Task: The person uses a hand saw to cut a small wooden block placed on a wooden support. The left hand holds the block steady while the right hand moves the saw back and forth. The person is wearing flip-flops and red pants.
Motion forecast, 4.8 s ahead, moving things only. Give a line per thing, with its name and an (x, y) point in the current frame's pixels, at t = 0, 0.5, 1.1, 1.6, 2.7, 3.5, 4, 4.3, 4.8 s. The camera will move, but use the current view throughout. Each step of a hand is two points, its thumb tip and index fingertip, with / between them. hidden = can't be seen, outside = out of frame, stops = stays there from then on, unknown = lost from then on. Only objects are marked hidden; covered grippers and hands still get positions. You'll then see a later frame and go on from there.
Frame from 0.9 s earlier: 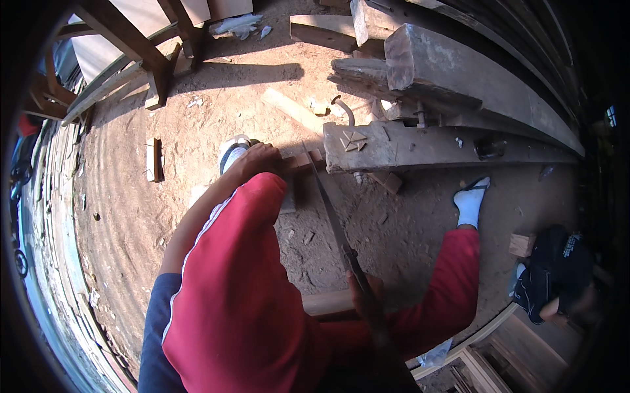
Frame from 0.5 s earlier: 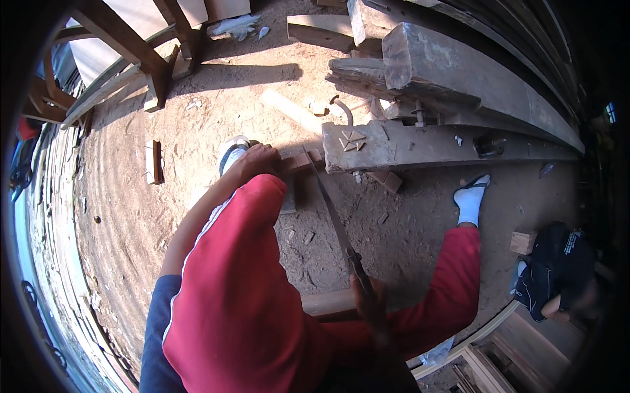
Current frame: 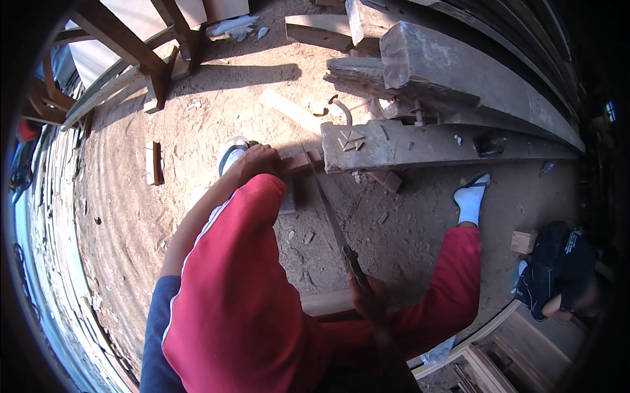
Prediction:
hand saw with dark handle: (340, 234) (336, 231) (335, 228) (338, 233) (342, 238) (337, 231) (340, 236) (334, 220) (337, 226)
right hand: (352, 276)/(355, 289) (351, 275)/(354, 286) (348, 273)/(353, 284) (348, 277)/(353, 286) (351, 285)/(356, 293) (348, 275)/(353, 285) (349, 280)/(355, 290) (347, 266)/(351, 277) (348, 269)/(352, 281)

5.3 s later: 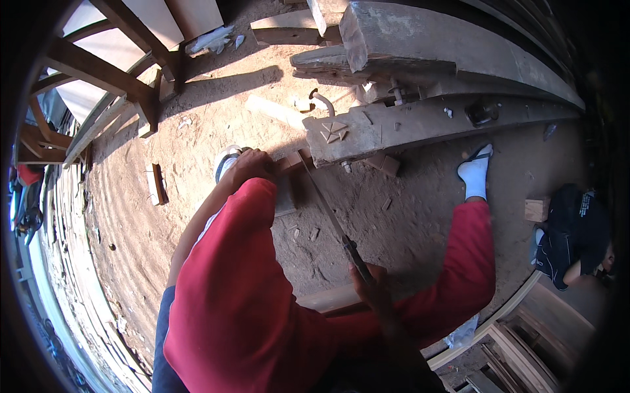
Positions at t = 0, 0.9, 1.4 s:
left hand: (276, 173)/(271, 171) (336, 311)/(316, 232) (343, 310)/(312, 246)
right hand: (352, 266)/(358, 278) (345, 254)/(356, 266) (352, 265)/(355, 268)

